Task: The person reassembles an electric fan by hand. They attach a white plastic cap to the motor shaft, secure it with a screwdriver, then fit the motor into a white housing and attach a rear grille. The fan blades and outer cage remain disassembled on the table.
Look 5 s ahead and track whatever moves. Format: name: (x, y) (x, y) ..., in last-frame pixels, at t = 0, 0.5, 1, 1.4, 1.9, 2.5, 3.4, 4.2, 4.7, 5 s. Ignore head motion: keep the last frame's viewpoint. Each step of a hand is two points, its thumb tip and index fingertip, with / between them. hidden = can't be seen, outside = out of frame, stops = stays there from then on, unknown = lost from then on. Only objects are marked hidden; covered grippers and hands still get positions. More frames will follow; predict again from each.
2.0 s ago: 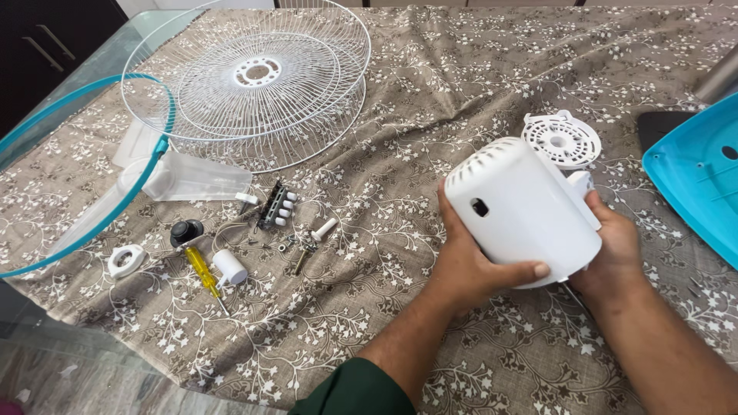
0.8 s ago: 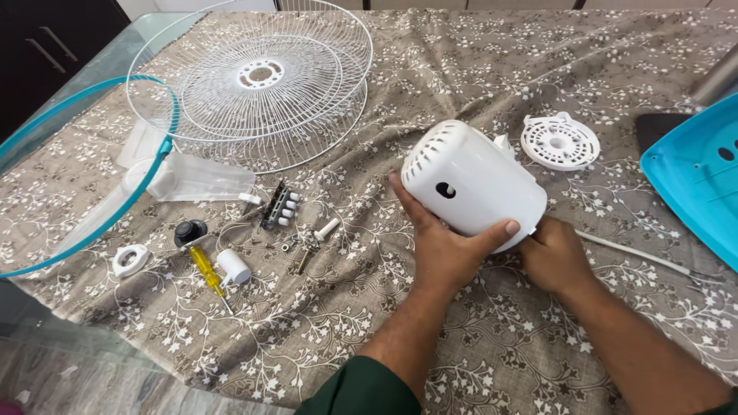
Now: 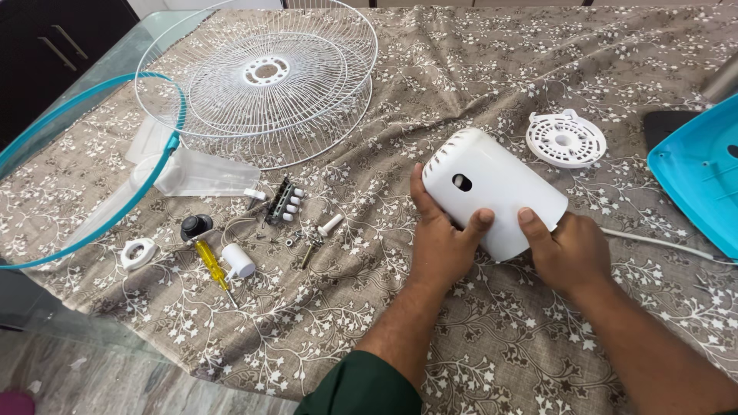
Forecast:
small white plastic knob pin: (331, 225) (331, 225) (331, 225) (335, 224) (443, 197) (447, 202) (446, 201) (443, 203) (442, 201) (445, 198)
left hand: (494, 208)/(407, 169) (491, 212)/(417, 172) (431, 219)/(384, 175) (330, 229)/(318, 225) (444, 203)/(444, 200) (441, 215)/(433, 212) (455, 215)/(446, 188) (464, 213)/(427, 197) (453, 208)/(434, 197) (448, 211)/(445, 199)
right hand: (522, 215)/(529, 225) (528, 214)/(525, 205) (530, 200)/(524, 209) (531, 200)/(523, 209) (516, 225)/(534, 226) (510, 227)/(530, 227) (504, 229)/(525, 227) (508, 228)/(529, 229) stops

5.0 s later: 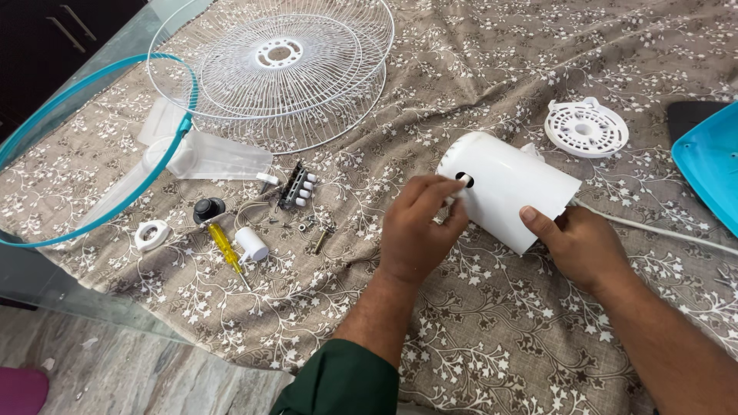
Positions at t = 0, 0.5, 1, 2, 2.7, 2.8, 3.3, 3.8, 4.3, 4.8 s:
small white plastic knob pin: (462, 182) (462, 186) (462, 188) (462, 187) (464, 202) (469, 200) (470, 205) (467, 211) (473, 206) (474, 207)
left hand: (464, 197)/(461, 183) (466, 192)/(449, 190) (471, 203)/(447, 176) (470, 200)/(439, 175) (476, 214)/(451, 195) (474, 218)/(470, 209) (476, 217)/(470, 213) (482, 217)/(457, 211) (475, 217)/(457, 198) (490, 212)/(463, 208)
right hand: (525, 212)/(544, 218) (528, 214)/(543, 214) (533, 212)/(546, 214) (532, 210)/(543, 215) (530, 221)/(553, 229) (530, 222)/(552, 230) stops

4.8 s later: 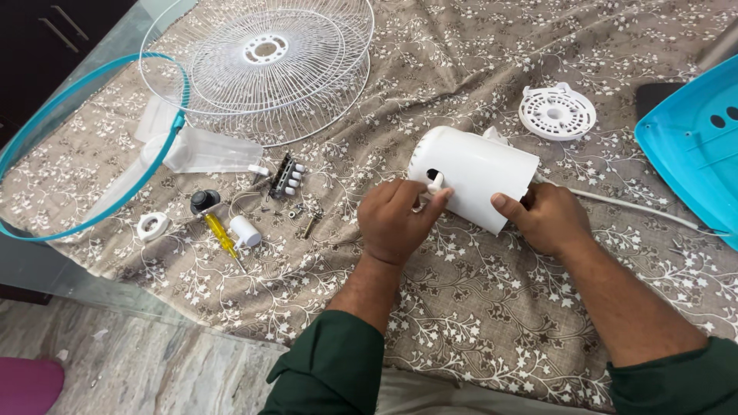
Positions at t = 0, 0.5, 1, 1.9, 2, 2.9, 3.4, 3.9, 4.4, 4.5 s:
left hand: (453, 188)/(429, 186) (440, 191)/(426, 173) (441, 181)/(422, 195) (441, 184)/(422, 195) (443, 183)/(426, 184) (443, 184)/(422, 199) (446, 185)/(421, 186) (439, 188)/(422, 192) stops

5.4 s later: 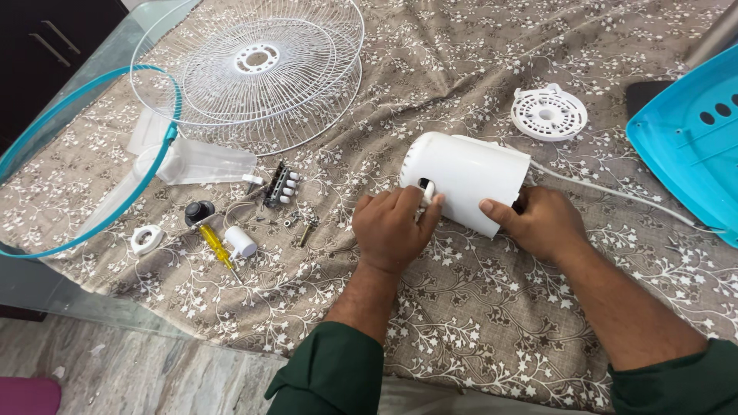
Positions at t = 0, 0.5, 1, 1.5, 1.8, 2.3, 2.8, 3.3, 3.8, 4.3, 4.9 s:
white fan motor housing assembly: (466, 182) (466, 183) (465, 182) (466, 183) (464, 183) (465, 182) (463, 179) (467, 156) (433, 159) (436, 156) (462, 161)
small white plastic knob pin: (428, 193) (426, 195) (423, 198) (426, 195) (426, 189) (425, 189) (425, 183) (415, 182) (406, 180) (396, 179) (412, 174)
left hand: (440, 195)/(419, 201) (436, 196)/(418, 205) (446, 200)/(415, 200) (433, 195)/(418, 207) (436, 190)/(417, 210) (434, 192)/(420, 209) (439, 187)/(415, 209) (413, 161)/(433, 148) (394, 165)/(438, 149) (422, 165)/(448, 156) (455, 173)/(460, 157)
right hand: (483, 204)/(504, 215) (480, 209)/(504, 213) (481, 209)/(506, 214) (482, 208)/(505, 214) (481, 207)/(505, 215) (483, 205)/(505, 212) (482, 201)/(502, 212) (453, 225)/(499, 179) (460, 239)/(487, 212) (466, 228)/(490, 215) (526, 153)/(542, 126)

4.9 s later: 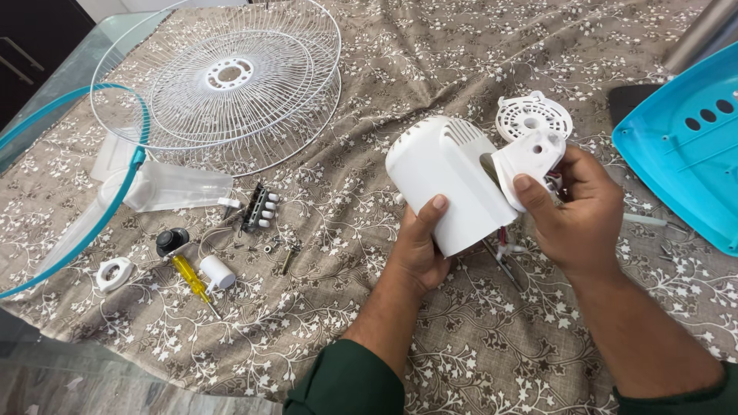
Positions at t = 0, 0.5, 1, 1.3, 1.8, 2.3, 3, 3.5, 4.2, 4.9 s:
white fan motor housing assembly: (451, 184) (447, 180) (464, 180) (459, 180) (464, 199) (466, 200) (463, 201) (475, 199) (460, 171) (442, 161)
small white plastic knob pin: (399, 199) (389, 192) (400, 174) (396, 177) (407, 185) (408, 187) (404, 181) (417, 176) (393, 160) (381, 165)
left hand: (445, 200)/(448, 177) (431, 195)/(429, 176) (409, 176)/(406, 159) (405, 176)/(393, 173) (390, 181)/(402, 198) (394, 176)/(401, 205) (404, 185)/(409, 183) (439, 192)/(400, 173) (434, 182)/(400, 161) (424, 175)/(408, 163)
right hand: (518, 178)/(533, 148) (521, 173)/(532, 147) (529, 175)/(528, 165) (528, 177)/(523, 174) (523, 185)/(518, 188) (527, 180)/(518, 187) (524, 182)/(518, 186) (536, 220)/(541, 245) (466, 238)/(461, 235) (454, 228)/(457, 235)

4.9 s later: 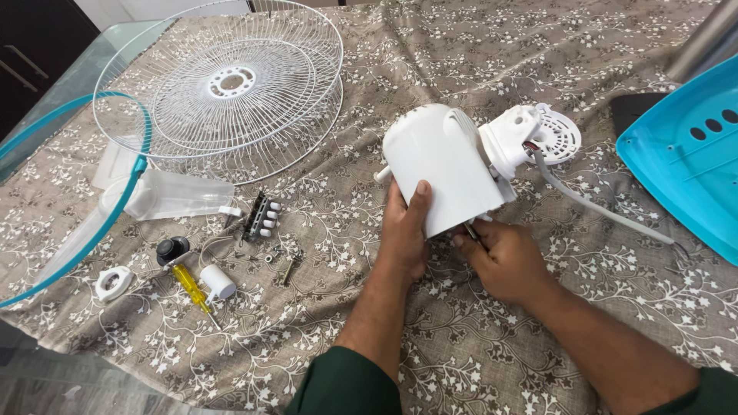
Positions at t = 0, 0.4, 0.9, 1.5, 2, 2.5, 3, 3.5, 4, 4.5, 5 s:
white fan motor housing assembly: (444, 169) (447, 168) (447, 166) (444, 170) (442, 168) (453, 166) (458, 174) (443, 193) stops
small white plastic knob pin: (383, 174) (403, 180) (404, 179) hidden hidden hidden (396, 169) (388, 187) stops
left hand: (426, 184)/(409, 171) (423, 181)/(415, 186) (499, 235)/(418, 151) (468, 228)/(407, 157) (468, 230)/(407, 160) (484, 214)/(410, 153) (397, 178)/(365, 166) (379, 180)/(387, 190) (380, 189)/(382, 184) (373, 178)/(390, 199) (379, 181)/(393, 205)
right hand: (458, 238)/(460, 244) (466, 238)/(474, 240) (467, 246)/(474, 247) (449, 287)/(472, 256) (485, 167)/(502, 145) (519, 153)/(517, 138) (532, 161)/(512, 159) (513, 177)/(502, 167) (510, 179)/(501, 168) (509, 180)/(498, 169) (512, 175)/(497, 168)

